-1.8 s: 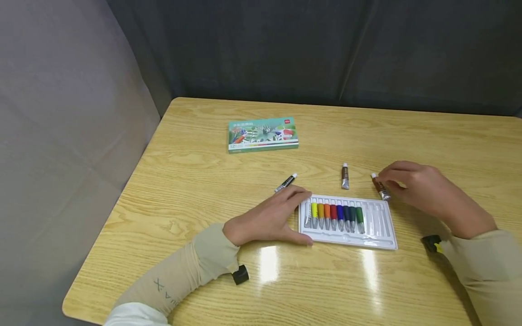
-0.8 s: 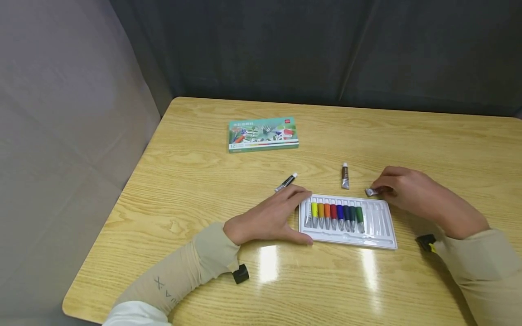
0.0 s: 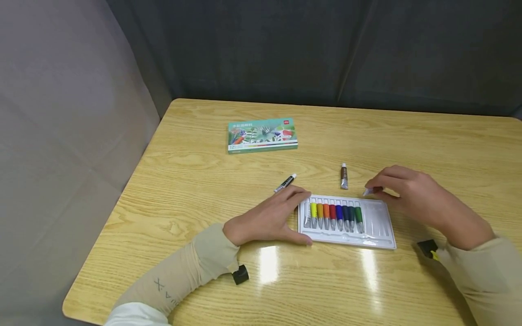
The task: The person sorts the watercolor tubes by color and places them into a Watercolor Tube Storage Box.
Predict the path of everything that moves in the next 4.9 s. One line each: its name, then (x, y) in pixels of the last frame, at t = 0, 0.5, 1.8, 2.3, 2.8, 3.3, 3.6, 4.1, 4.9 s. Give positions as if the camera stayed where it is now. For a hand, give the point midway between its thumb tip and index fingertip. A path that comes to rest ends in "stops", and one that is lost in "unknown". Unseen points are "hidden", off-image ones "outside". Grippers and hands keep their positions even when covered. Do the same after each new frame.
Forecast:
reddish-brown paint tube: (374, 190) (366, 201) (365, 222) (365, 222) (365, 221) (365, 222) (365, 222) (365, 222) (365, 217)
right hand: (376, 194) (368, 202) (370, 220) (370, 219) (373, 221) (375, 218) (372, 218) (371, 219) (359, 193)

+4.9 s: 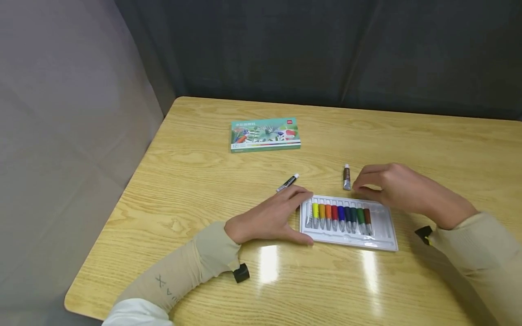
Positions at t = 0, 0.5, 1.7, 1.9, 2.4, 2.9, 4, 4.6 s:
dark brown paint tube: (347, 177) (347, 177) (348, 184) (349, 184) (365, 191) (373, 203) (372, 219) (378, 223)
right hand: (362, 194) (358, 178) (351, 186) (354, 185) (363, 192) (374, 205) (375, 219) (380, 222)

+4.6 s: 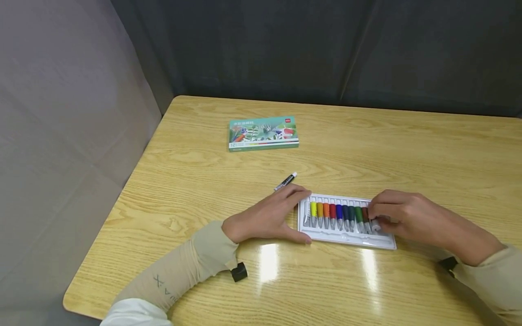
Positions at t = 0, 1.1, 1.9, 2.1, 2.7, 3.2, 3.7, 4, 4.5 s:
right hand: (378, 220) (381, 222) (380, 220) (378, 217) (354, 204) (324, 190) (307, 188) (297, 186) (295, 187)

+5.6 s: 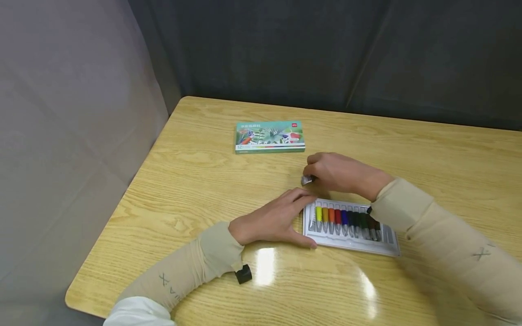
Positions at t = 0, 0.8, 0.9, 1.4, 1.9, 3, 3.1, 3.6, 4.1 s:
black paint tube: (310, 179) (337, 191) (341, 193) (365, 203) (386, 216) (386, 231) (386, 231) stops
right hand: (314, 183) (340, 195) (344, 197) (366, 207) (388, 219) (394, 228) (394, 230) (385, 239) (386, 233)

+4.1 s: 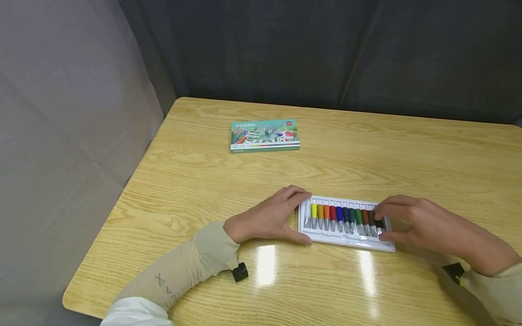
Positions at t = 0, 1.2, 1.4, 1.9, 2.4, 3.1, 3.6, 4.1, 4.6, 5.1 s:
right hand: (381, 229) (383, 221) (382, 216) (382, 218) (389, 228) (389, 230) (387, 227) (389, 219) (385, 226) (391, 229)

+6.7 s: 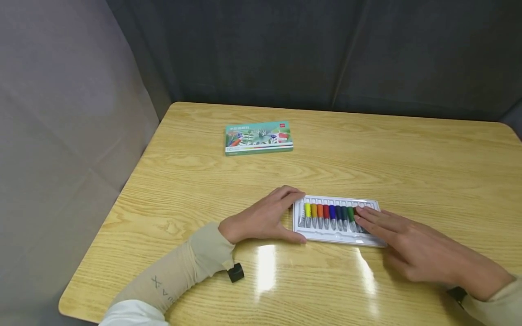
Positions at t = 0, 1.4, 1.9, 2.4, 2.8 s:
right hand: (373, 233) (367, 231) (370, 227) (394, 210) unknown

